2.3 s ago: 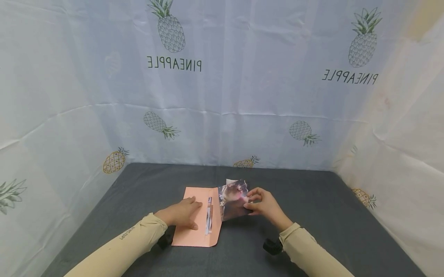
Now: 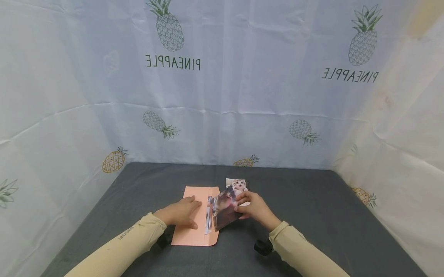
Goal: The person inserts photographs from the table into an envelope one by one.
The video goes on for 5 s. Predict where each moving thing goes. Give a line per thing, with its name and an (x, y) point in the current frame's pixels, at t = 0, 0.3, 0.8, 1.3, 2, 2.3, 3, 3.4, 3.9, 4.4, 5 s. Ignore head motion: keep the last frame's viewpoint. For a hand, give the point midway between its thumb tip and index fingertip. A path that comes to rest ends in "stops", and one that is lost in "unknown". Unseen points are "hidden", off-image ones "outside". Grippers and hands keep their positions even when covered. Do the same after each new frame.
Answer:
dark purple photograph: (228, 208) (226, 209) (226, 210) (225, 210) (224, 211) (224, 212) (222, 215) (220, 216) (218, 218) stops
right hand: (235, 208) (234, 209) (233, 208) (233, 207) (233, 210) (232, 211) (230, 213) (228, 214) (225, 217) (221, 217) (220, 219)

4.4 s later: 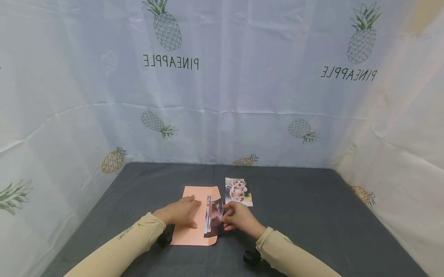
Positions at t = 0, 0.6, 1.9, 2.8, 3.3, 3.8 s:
right hand: (221, 217) (219, 219) (214, 221) (210, 221) stops

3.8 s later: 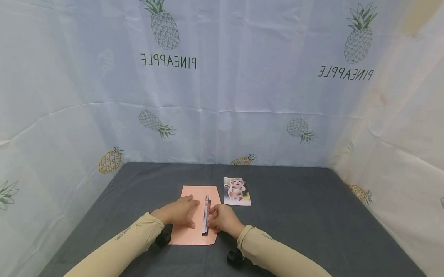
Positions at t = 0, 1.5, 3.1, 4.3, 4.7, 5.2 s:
right hand: (207, 223) (210, 220) (247, 195) (245, 198) (247, 196) (249, 190)

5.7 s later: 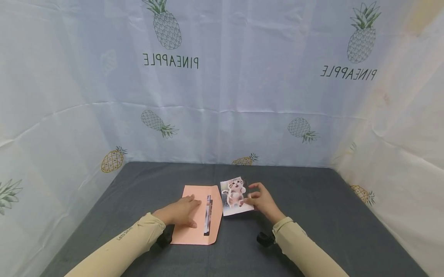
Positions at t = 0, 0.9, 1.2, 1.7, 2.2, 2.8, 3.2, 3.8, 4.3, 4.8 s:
kitten photograph: (237, 196) (230, 203) (228, 204) (226, 206) (224, 208) (222, 213) (220, 213) stops
right hand: (247, 196) (238, 201) (237, 201) (235, 203) (233, 206) (230, 211) (228, 214) stops

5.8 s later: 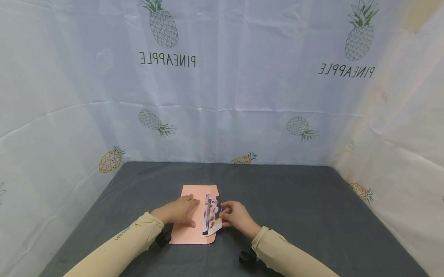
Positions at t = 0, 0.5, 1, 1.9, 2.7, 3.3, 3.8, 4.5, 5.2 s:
right hand: (219, 215) (218, 214) (218, 216) (215, 217) (211, 217) (211, 219) stops

